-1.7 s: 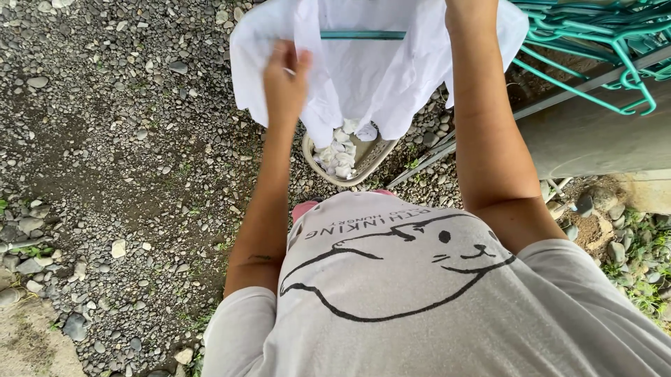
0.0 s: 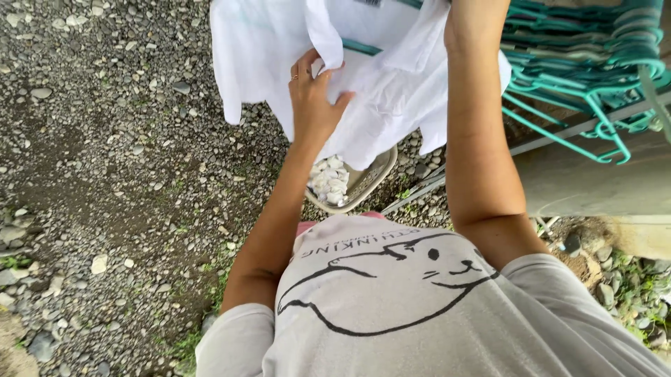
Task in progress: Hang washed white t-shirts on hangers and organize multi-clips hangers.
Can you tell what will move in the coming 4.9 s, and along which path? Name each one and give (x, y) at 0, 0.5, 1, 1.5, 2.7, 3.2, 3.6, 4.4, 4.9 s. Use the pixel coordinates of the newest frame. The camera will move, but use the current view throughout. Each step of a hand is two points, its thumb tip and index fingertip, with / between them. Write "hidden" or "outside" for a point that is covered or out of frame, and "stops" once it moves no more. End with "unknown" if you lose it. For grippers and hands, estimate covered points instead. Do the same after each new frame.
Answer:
white collared shirt: (362, 84) (341, 54) outside outside outside outside outside outside outside
left hand: (343, 94)/(333, 72) (312, 17)/outside outside outside outside outside outside outside outside

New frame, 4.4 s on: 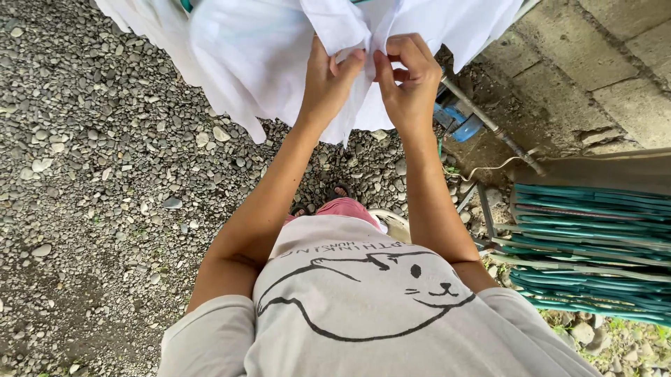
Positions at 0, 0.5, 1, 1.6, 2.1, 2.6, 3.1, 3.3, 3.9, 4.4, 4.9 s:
white collared shirt: (351, 52) (344, 54) (343, 56) (325, 59) (342, 39) (343, 39) (340, 50) (338, 52) (342, 53) stops
left hand: (355, 51)/(341, 20) (341, 37)/(340, 57) (361, 50)/(368, 35) (370, 62)/(366, 56) (369, 67)/(359, 59) (367, 63)/(369, 52) (366, 48)/(366, 41) (369, 45)/(366, 33) (377, 47)/(374, 35) (381, 47)/(375, 34) (387, 49)/(380, 36)
right hand: (378, 53)/(380, 51) (382, 52)/(396, 44) (382, 52)/(382, 44) (367, 71)/(375, 60) (379, 72)/(383, 54) (380, 59)/(385, 38) (392, 60)/(393, 38) (394, 53)/(398, 29) (393, 51)/(395, 44) (394, 50)/(395, 42) (387, 44)/(407, 32)

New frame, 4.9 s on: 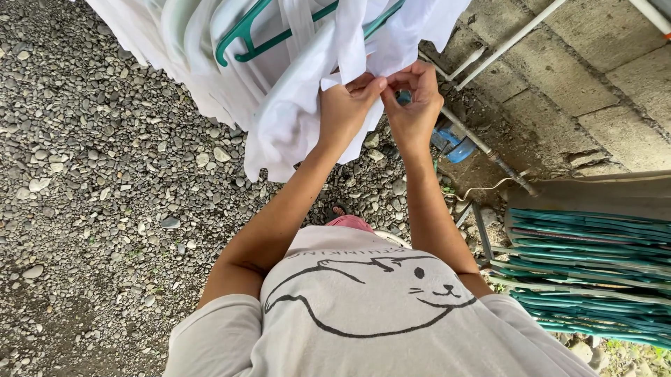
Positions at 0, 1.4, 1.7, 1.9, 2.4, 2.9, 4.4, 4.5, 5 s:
white collared shirt: (341, 79) (327, 94) (327, 94) (327, 94) hidden hidden hidden hidden hidden
white STAY HOME t-shirt: hidden hidden hidden hidden hidden hidden (376, 316) (384, 322) (393, 376)
left hand: (382, 82)/(375, 70) (374, 137)/(370, 135) (325, 192)/(323, 191) (306, 231)/(304, 229) (330, 289)/(327, 291) (353, 306)/(352, 303) (368, 326)/(359, 295) (374, 337)/(371, 307) outside/(415, 342)
right hand: (382, 78)/(400, 68) (416, 119)/(411, 121) (381, 192)/(378, 192) (367, 245)/(364, 244) (391, 343)/(387, 337) (376, 320)/(372, 318) (392, 328)/(396, 314) (410, 340)/(410, 319) outside

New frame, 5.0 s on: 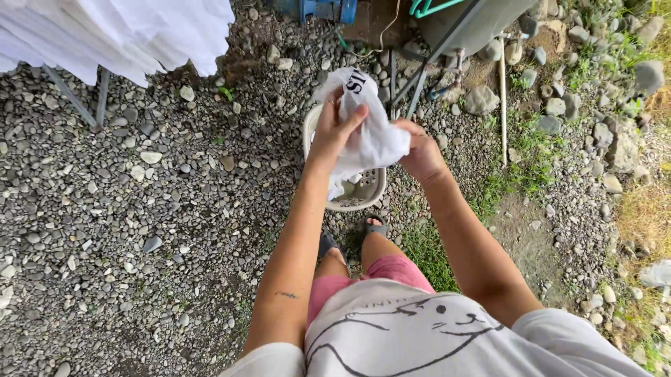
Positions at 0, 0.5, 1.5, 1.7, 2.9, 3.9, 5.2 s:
white STAY HOME t-shirt: (359, 131) (373, 106) (432, 121) (430, 121) (402, 108) (486, 38) (468, 39)
left hand: (358, 111)/(355, 87) (385, 108)/(379, 93) (379, 89)/(370, 81) (379, 73)/(376, 64) (331, 96)/(320, 97) outside outside
right hand: (399, 140)/(387, 125) (413, 73)/(411, 66) (460, 53)/(464, 47) (460, 88)/(453, 49) (455, 44)/(472, 24) outside outside

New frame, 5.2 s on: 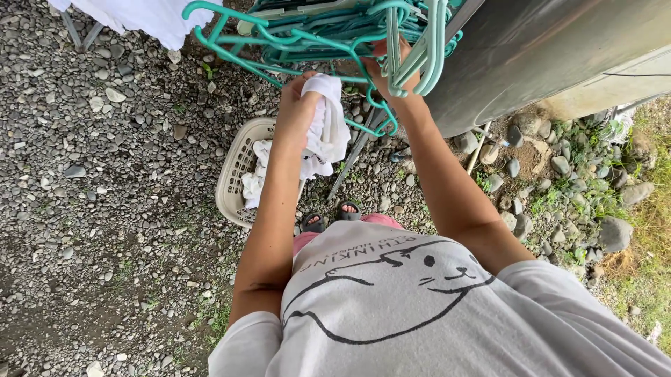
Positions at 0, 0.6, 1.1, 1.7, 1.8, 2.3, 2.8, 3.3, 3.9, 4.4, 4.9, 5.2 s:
white STAY HOME t-shirt: (323, 126) (343, 122) (367, 126) (331, 134) (324, 134) (325, 119) (324, 112) (327, 121) (352, 119) (339, 166) (306, 225) (266, 267)
teal plastic hanger: (335, 58) (366, 71) (372, 47) (354, 41) (348, 37) (347, 34) (343, 24) (405, 67) (429, 135) (420, 164) (394, 180) (333, 221)
turquoise plastic hanger: (288, 58) (331, 58) (337, 80) (284, 85) (278, 82) (277, 70) (276, 67) (303, 77) (319, 78) (357, 85) (418, 82) (418, 82)
left hand: (324, 80)/(326, 79) (358, 81)/(351, 72) (370, 87)/(374, 59) (337, 80)/(330, 59) (330, 78)/(323, 54) (324, 70)/(322, 59) (318, 68)/(308, 73) (334, 73)/(327, 61) (354, 74)/(350, 75) (342, 118)/(330, 85) (284, 160)/(277, 160) (291, 189)/(284, 188)
right hand: (361, 61)/(378, 53) (387, 71)/(380, 60) (399, 85)/(399, 73) (371, 57)/(379, 27) (368, 55)/(381, 17) (367, 45)/(374, 19) (346, 44)/(347, 32) (412, 56)/(424, 54) (457, 130)/(455, 145) (457, 161)/(463, 176) (406, 172)/(418, 172) (323, 216)/(336, 211)

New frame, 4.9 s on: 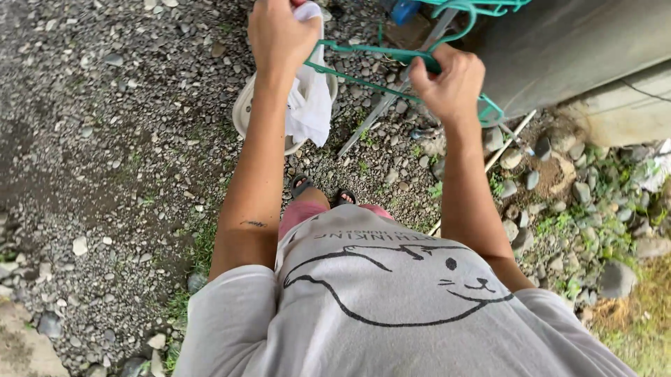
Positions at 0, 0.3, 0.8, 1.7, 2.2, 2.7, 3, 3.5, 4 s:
white STAY HOME t-shirt: (309, 92) (262, 107) (241, 115) (209, 100) (215, 95) (219, 90) (211, 88) (225, 90) (244, 85)
teal plastic hanger: (404, 71) (335, 87) (294, 77) (223, 32) (224, 44) (222, 38) (231, 32) (227, 24) (239, 20)
left hand: (307, 11)/(300, 7) (305, 32)/(298, 23) (249, 62)/(227, 47) (183, 17)/(149, 26) (189, 25)/(155, 49) (177, 31)/(147, 42) (183, 28)/(159, 40) (177, 29)/(148, 25) (140, 47)/(136, 41)
right hand: (418, 62)/(429, 70) (327, 78)/(341, 79) (278, 61)/(300, 63) (272, 91)/(276, 83) (301, 73)/(298, 73) (319, 2)/(326, 11) (278, 3)/(288, 8) outside outside

